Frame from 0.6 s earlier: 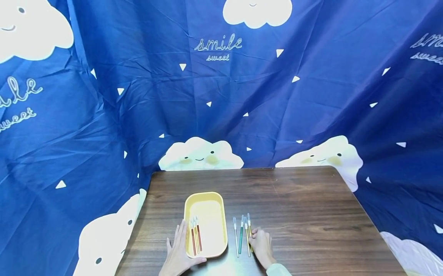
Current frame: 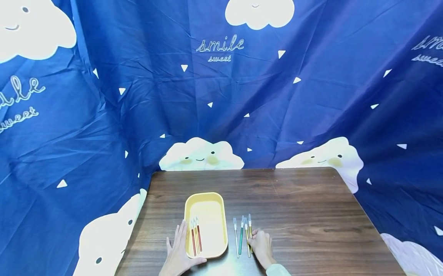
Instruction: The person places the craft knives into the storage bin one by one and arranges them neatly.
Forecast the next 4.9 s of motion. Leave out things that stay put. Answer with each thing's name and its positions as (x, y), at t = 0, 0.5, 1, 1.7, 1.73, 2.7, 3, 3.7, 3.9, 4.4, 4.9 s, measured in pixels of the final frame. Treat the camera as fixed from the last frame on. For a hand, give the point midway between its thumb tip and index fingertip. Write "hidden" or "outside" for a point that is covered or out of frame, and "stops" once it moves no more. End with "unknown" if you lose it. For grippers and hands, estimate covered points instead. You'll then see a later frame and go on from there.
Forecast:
gold craft knife: (251, 234) (251, 233) (247, 229) (232, 222) (231, 222) (206, 228) (203, 231) stops
right hand: (256, 238) (256, 238) (253, 234) (237, 226) (236, 225) (212, 229) (208, 231) (209, 237) (209, 237) (209, 235) (214, 230)

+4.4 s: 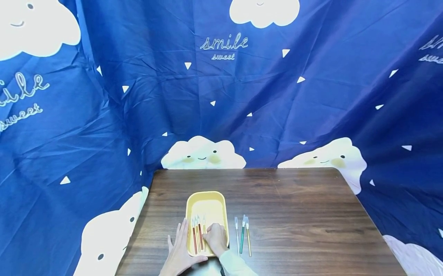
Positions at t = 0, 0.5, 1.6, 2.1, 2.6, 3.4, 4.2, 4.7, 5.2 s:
gold craft knife: (248, 236) (248, 236) (248, 236) (248, 236) (248, 236) (249, 236) (249, 235) (242, 228) (231, 224)
right hand: (210, 234) (215, 229) (240, 227) (250, 232) (257, 237) (255, 240) (254, 238) (247, 230) (237, 226)

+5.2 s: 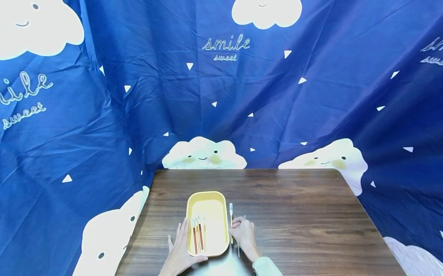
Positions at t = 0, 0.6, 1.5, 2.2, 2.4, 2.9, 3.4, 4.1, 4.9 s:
gold craft knife: (231, 224) (216, 224) (206, 230) stops
right hand: (237, 227) (222, 225) (212, 231) (213, 234) (213, 234) (214, 230) (216, 226) (235, 223) (249, 229)

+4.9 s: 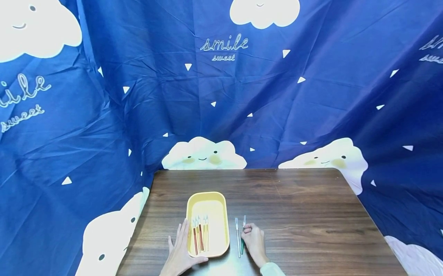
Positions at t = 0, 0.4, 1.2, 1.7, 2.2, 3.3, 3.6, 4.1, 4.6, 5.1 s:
green craft knife: (243, 235) (243, 235) (243, 234) (243, 234) (241, 230) (217, 227) (213, 229) (207, 231) stops
right hand: (249, 230) (249, 233) (248, 234) (248, 234) (246, 229) (223, 225) (218, 225) (212, 227) (215, 231) (215, 232)

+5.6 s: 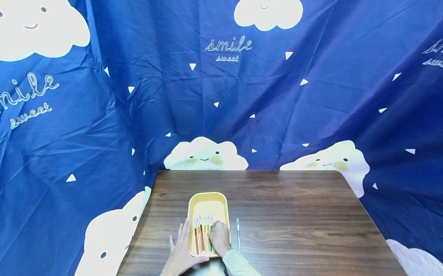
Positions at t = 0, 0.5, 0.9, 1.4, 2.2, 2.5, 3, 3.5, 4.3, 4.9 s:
silver craft knife: (239, 238) (239, 238) (239, 238) (239, 238) (239, 238) (239, 238) (238, 238) (239, 238) (237, 230) (227, 225)
right hand: (216, 230) (220, 225) (228, 221) (237, 221) (245, 230) (245, 233) (243, 237) (243, 237) (242, 228) (232, 224)

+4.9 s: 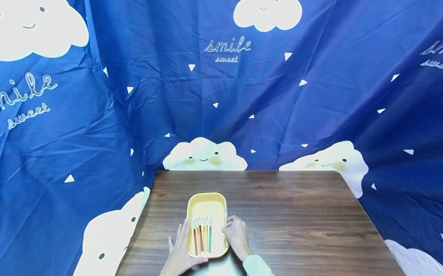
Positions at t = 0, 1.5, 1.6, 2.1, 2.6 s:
silver craft knife: (226, 226) (214, 234) stops
right hand: (231, 225) (219, 233) (219, 233) (219, 233) (219, 229)

